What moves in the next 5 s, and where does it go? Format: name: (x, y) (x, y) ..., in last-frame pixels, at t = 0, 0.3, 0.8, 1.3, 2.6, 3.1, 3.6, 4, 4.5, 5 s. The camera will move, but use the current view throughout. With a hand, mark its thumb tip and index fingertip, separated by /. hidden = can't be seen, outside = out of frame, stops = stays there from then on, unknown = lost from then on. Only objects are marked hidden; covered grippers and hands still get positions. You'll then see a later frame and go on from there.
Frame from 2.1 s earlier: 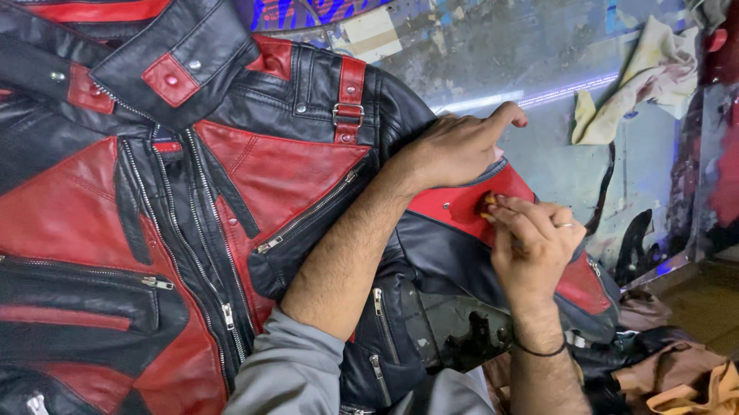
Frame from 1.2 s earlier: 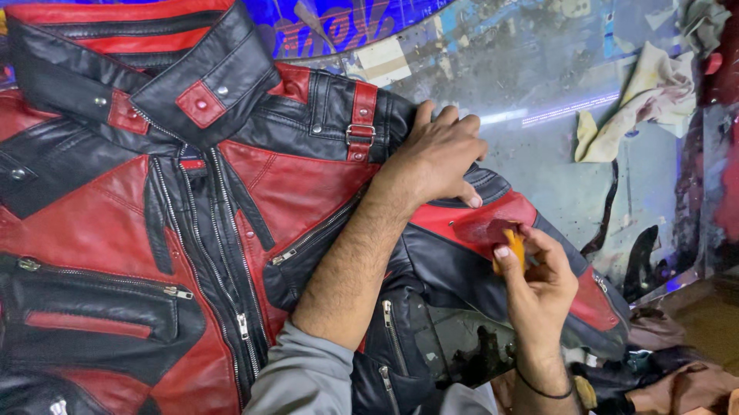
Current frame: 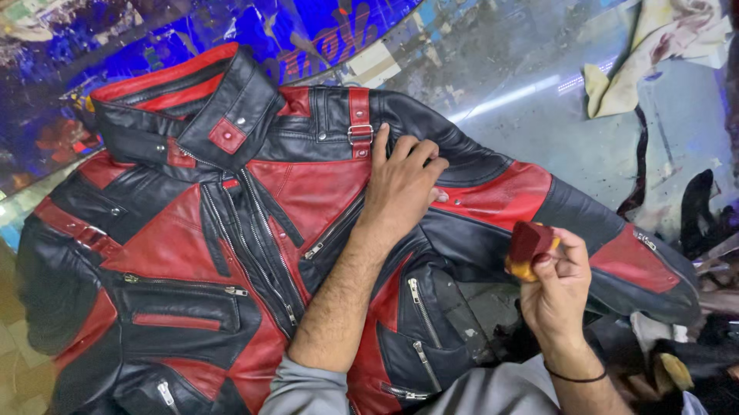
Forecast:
yellow sponge stained with red dye: (530, 250) (532, 250) (539, 255) (545, 250) (521, 237) (508, 240) (498, 235) (481, 217) (468, 210) (478, 207)
left hand: (439, 193)/(443, 166) (442, 180)/(442, 171) (450, 187)/(450, 170) (448, 192)/(443, 187) (448, 188)/(441, 177) (445, 184)/(445, 178) (441, 185)/(443, 179) stops
right hand: (545, 256)/(551, 230) (549, 260)/(556, 234) (558, 267)/(564, 240) (559, 262)/(568, 233) (531, 246)/(539, 220) (510, 243)/(527, 222) (496, 230)/(513, 221) (481, 208)/(497, 212) (468, 198)/(486, 208) (471, 193)/(488, 201)

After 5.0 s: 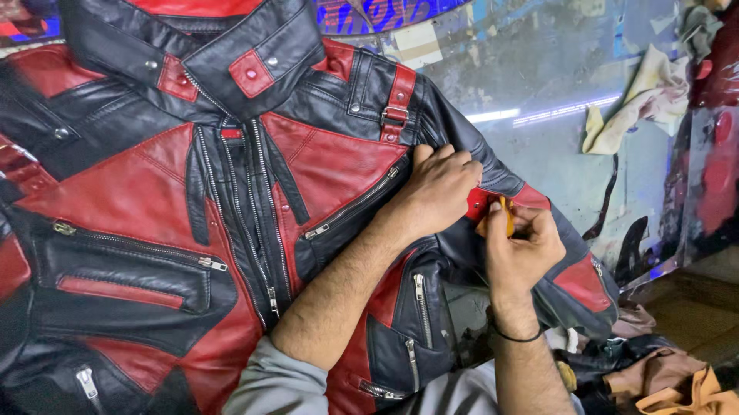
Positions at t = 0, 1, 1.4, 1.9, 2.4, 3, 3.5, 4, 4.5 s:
yellow sponge stained with red dye: (498, 216) (511, 242) (499, 243) (505, 237) (507, 243) (487, 228) (474, 210) (480, 210) (468, 204)
left hand: (462, 187)/(467, 185) (450, 192)/(447, 179) (448, 175)/(448, 174) (440, 171)/(447, 167) (431, 170)/(441, 165) (445, 170)/(443, 170) (442, 163)/(441, 165) (443, 162)/(440, 164) (435, 166)/(443, 167)
right hand: (495, 200)/(508, 211) (514, 235)/(526, 237) (500, 233)/(515, 233) (504, 227)/(519, 228) (509, 233)/(523, 229) (487, 214)/(502, 219) (475, 195)/(491, 206) (484, 194)/(497, 206) (471, 190)/(484, 198)

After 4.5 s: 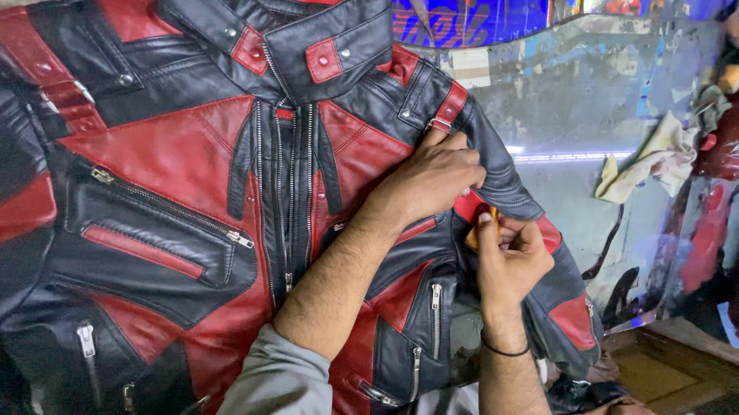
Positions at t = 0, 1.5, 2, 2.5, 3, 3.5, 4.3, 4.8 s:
yellow sponge stained with red dye: (482, 227) (466, 211) (461, 207) (461, 202) (478, 228) (511, 269) (496, 314) (487, 301)
left hand: (462, 186)/(469, 188) (458, 177)/(482, 156) (459, 177)/(481, 155) (452, 178)/(480, 155) (445, 176)/(479, 156) (448, 174)/(490, 160) (469, 163)/(503, 138) (451, 153)/(484, 156)
right hand: (488, 215)/(497, 224) (467, 197)/(479, 205) (461, 191)/(470, 198) (459, 193)/(469, 198) (479, 215)/(488, 224) (517, 262)/(526, 261) (508, 319)/(508, 307) (496, 306)/(497, 297)

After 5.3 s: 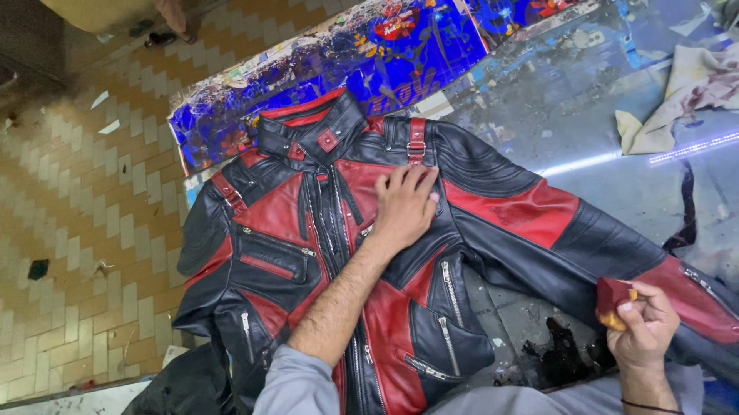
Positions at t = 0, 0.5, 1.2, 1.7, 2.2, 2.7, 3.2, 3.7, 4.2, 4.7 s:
yellow sponge stained with red dye: (614, 303) (609, 304) (598, 306) (596, 307) (591, 306) stops
left hand: (436, 197)/(435, 169) (443, 182)/(466, 165) (476, 194)/(501, 146) (476, 198)/(514, 142) (463, 162)/(482, 139) (420, 192)/(442, 175) (430, 195)/(439, 180) (442, 181)/(460, 167) (469, 211)/(471, 164) (491, 195)/(498, 159)
right hand: (626, 305)/(629, 295) (620, 306)/(623, 296) (608, 307)/(615, 297) (607, 308)/(613, 298) (600, 307)/(607, 294) (602, 307)/(608, 298) (596, 306)/(605, 296) (600, 307)/(607, 297) (599, 303)/(606, 291) (599, 305)/(605, 290)

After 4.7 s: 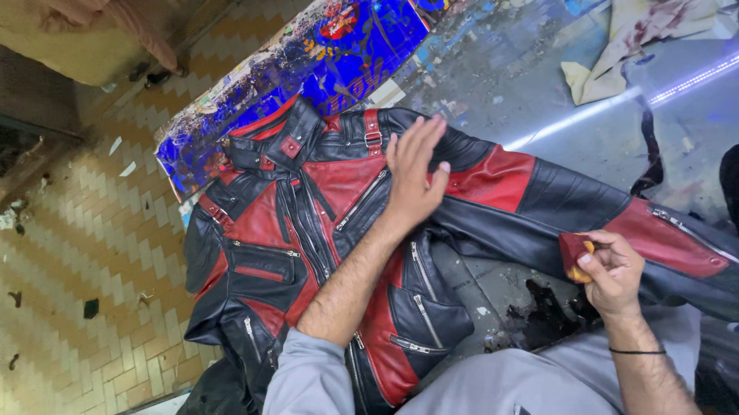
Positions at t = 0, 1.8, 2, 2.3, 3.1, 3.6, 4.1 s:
yellow sponge stained with red dye: (576, 256) outside (728, 244) (676, 227) (651, 229) (642, 209) (592, 14)
right hand: (586, 257)/(590, 241) (737, 242)/(716, 217) (722, 254)/(706, 230) (681, 228)/(653, 209) (639, 229)/(605, 211) (662, 207)/(637, 188) outside

